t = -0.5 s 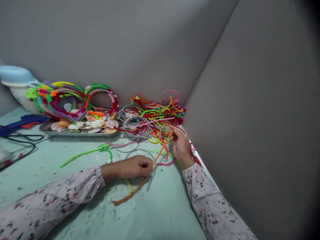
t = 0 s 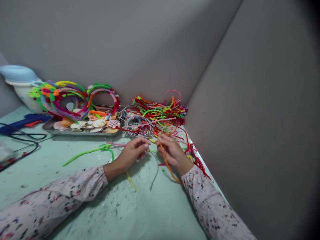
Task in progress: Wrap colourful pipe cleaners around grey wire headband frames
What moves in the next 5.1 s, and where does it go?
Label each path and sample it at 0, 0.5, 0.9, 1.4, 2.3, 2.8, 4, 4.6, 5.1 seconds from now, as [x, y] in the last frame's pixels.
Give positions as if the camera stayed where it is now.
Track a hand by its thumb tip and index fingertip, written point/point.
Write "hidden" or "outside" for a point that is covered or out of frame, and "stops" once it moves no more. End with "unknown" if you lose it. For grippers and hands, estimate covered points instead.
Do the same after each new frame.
orange pipe cleaner: [168, 167] [162, 173] [168, 172] [191, 151] [179, 173] [179, 174] [178, 147] [169, 133] [178, 137]
left hand: [150, 145]/[149, 146] [150, 146]/[150, 148] [143, 138]/[141, 142] [144, 139]/[142, 144] [148, 149]/[147, 151] [147, 151]/[147, 152] [151, 151]/[148, 155] [147, 152]/[147, 155] [151, 162]/[146, 165]
right hand: [158, 140]/[160, 138] [149, 147]/[152, 148] [151, 148]/[149, 145] [161, 134]/[153, 136] [151, 141]/[150, 143] [150, 141]/[150, 144] [150, 141]/[152, 149] [175, 126]/[171, 129] [186, 123]/[184, 129]

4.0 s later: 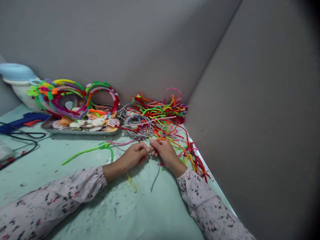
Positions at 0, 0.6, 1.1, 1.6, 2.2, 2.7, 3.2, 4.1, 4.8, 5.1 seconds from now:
orange pipe cleaner: [178, 146] [169, 132] [177, 136] [178, 173] [169, 150] [172, 155] [173, 150] [182, 146] [180, 159] [178, 159]
grey wire headband frame: [150, 151] [151, 151] [152, 152] [149, 150] [141, 148] [141, 149] [144, 153] [156, 134] [152, 163] [151, 163]
left hand: [151, 150]/[148, 154] [147, 151]/[146, 154] [151, 161]/[146, 164] [148, 147]/[145, 153] [139, 133]/[138, 141] [142, 140]/[141, 145] [138, 149]/[138, 152] [141, 134]/[143, 140] [148, 144]/[149, 144] [150, 145]/[150, 144]
right hand: [150, 140]/[151, 148] [175, 125]/[171, 128] [186, 122]/[184, 128] [150, 142]/[148, 145] [146, 148]/[145, 149] [146, 150]/[144, 149] [150, 146]/[148, 146] [163, 136]/[160, 137] [158, 142]/[156, 141] [156, 144]/[156, 143]

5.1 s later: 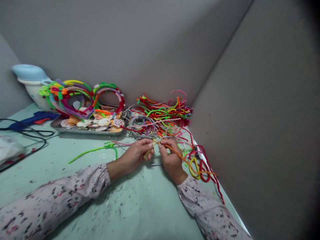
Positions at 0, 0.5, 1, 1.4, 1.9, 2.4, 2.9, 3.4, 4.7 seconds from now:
orange pipe cleaner: [184, 161] [184, 166] [182, 171] [183, 171] [183, 170] [183, 171] [182, 172] [182, 174] [179, 170]
grey wire headband frame: [157, 165] [156, 165] [162, 140] [163, 138] [163, 137] [163, 138] [161, 139] [159, 140] [155, 139]
right hand: [161, 145]/[161, 144] [160, 146]/[159, 145] [159, 148]/[160, 146] [159, 147]/[159, 146] [159, 147]/[159, 145] [158, 149]/[158, 146] [158, 149]/[158, 146] [158, 149]/[155, 148] [156, 148]/[154, 146]

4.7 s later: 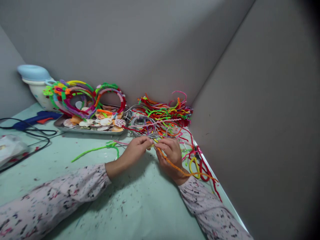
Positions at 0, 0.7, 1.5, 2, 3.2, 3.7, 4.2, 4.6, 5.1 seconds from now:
left hand: [153, 141]/[151, 147] [155, 143]/[148, 150] [151, 148]/[153, 151] stops

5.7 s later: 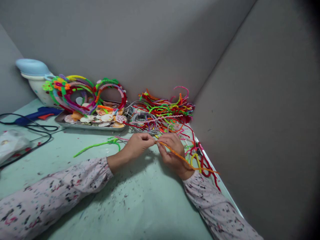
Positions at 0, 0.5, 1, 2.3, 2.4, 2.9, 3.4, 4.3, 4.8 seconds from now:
orange pipe cleaner: [184, 160] [201, 158] [195, 141] [176, 127] [174, 125] [167, 121] [173, 129] [171, 133] [168, 131]
left hand: [154, 142]/[154, 145] [155, 145]/[157, 149] [158, 146]/[158, 151] [157, 149]/[156, 151] [156, 147]/[155, 149] [155, 143]/[156, 146] [155, 144]/[155, 147] [154, 144]/[157, 143] [155, 143]/[159, 144]

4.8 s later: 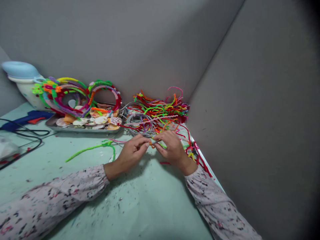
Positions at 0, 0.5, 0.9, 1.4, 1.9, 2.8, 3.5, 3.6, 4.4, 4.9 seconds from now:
orange pipe cleaner: [162, 132] [156, 150] [157, 151] [159, 152] [159, 152] [160, 152] [161, 149] [159, 147] [168, 158] [167, 133]
grey wire headband frame: [157, 141] [156, 143] [152, 143] [151, 144] [151, 144] [151, 146] [145, 144] stops
left hand: [149, 144]/[154, 145] [149, 144]/[152, 145] [149, 144]/[152, 146] [149, 146]/[150, 149] [149, 146]/[150, 149] [149, 147]/[150, 150] [147, 145]/[146, 148] [146, 144]/[146, 147] [146, 143]/[145, 147] [147, 143]/[148, 145]
right hand: [154, 144]/[153, 141] [153, 146]/[151, 143] [153, 146]/[152, 144] [151, 146]/[154, 148] [153, 146]/[153, 146] [153, 146]/[154, 149] [159, 143]/[159, 149] [159, 148]/[159, 155] [191, 136]/[187, 134] [156, 144]/[154, 138]

